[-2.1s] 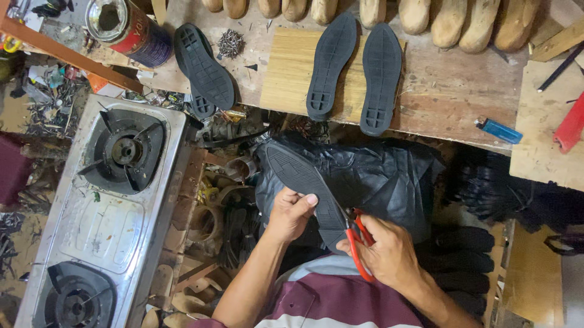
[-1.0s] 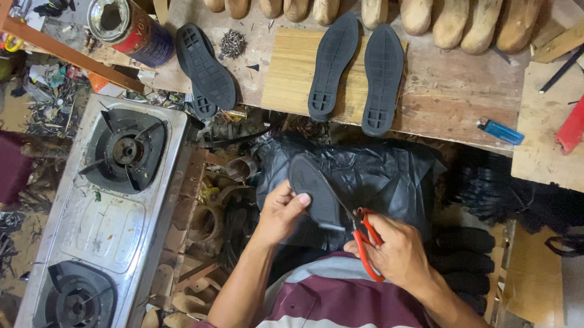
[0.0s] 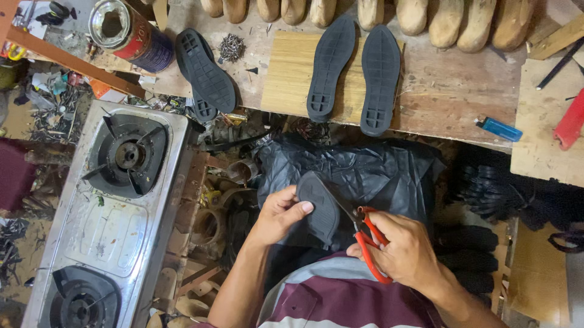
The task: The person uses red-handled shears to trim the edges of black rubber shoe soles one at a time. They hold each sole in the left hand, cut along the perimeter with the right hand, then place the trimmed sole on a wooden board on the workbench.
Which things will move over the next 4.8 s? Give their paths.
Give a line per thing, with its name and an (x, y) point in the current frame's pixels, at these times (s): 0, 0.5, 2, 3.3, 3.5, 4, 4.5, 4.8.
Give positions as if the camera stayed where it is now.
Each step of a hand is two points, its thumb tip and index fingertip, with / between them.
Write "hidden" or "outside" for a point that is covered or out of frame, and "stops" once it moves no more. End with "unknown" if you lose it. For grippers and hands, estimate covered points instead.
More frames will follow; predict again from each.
red-handled shears: (358, 221) (364, 227) (378, 222) (358, 225) (358, 228) (362, 230) (364, 233) (369, 238)
black rubber shoe sole: (318, 208) (316, 216) (331, 234) (280, 176) (281, 178) (282, 180) (288, 186) (290, 188)
left hand: (310, 207)/(315, 200) (307, 212)/(317, 202) (320, 232)/(334, 212) (286, 187)/(283, 167) (285, 188)/(282, 169) (287, 190)/(283, 173) (297, 204)/(300, 190) (299, 207)/(302, 191)
right hand: (348, 251)/(363, 219) (356, 261)/(374, 233) (371, 261)/(377, 238) (349, 258)/(365, 220) (348, 260)/(362, 226) (353, 256)/(370, 234) (357, 262)/(373, 240) (363, 266)/(382, 247)

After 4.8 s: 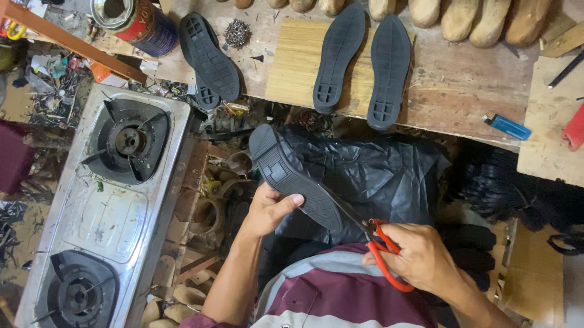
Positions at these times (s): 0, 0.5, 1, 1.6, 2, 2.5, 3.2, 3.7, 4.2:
red-handled shears: (370, 232) (367, 223) (361, 224) (360, 232) (362, 230) (354, 217) (359, 215) (376, 227) (387, 235)
black rubber shoe sole: (292, 180) (310, 186) (307, 188) (319, 197) (324, 205) (321, 200) (323, 204) (314, 206) (314, 215)
left hand: (300, 199)/(303, 184) (320, 215)/(326, 198) (305, 188)/(304, 169) (318, 196)/(319, 176) (305, 178)/(311, 161) (307, 187)/(315, 171) (316, 202)/(326, 184) (306, 209)/(318, 187) (308, 219)/(322, 197)
right hand: (363, 261)/(382, 242) (356, 244)/(375, 237) (357, 248)/(363, 236) (352, 253)/(360, 252) (356, 256)/(363, 253) (343, 242)/(359, 219) (346, 243)/(365, 213) (372, 261)/(391, 233) (384, 271)/(390, 230)

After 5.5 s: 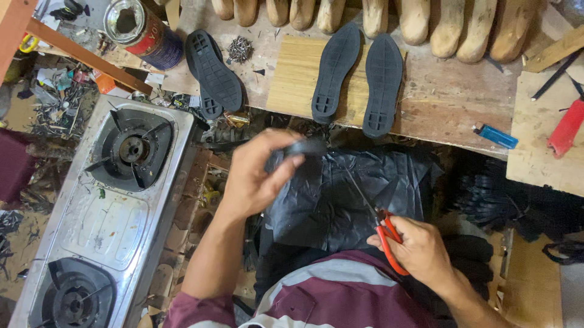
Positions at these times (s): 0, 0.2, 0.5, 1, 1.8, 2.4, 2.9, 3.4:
red-handled shears: (380, 219) (373, 223) (365, 233) (366, 228) (369, 228) (351, 227) (350, 217) (351, 223)
black rubber shoe sole: (306, 159) (332, 65) (334, 70) stops
black rubber shoe sole: (214, 71) (214, 71) (214, 71) (214, 71) (213, 96) (322, 217) (308, 192) (314, 200)
left hand: (297, 164)/(297, 146) (298, 111)/(298, 96) (330, 128)/(327, 102) (316, 107)/(305, 86) (193, 95)/(186, 88) (293, 172)/(300, 163) (300, 192)/(296, 172) (304, 199)/(302, 180)
right hand: (370, 240)/(385, 233) (365, 240)/(379, 236) (358, 241)/(375, 239) (359, 242)/(376, 235) (364, 239)/(376, 234) (336, 245)/(344, 225) (341, 242)/(356, 214) (340, 247)/(357, 227)

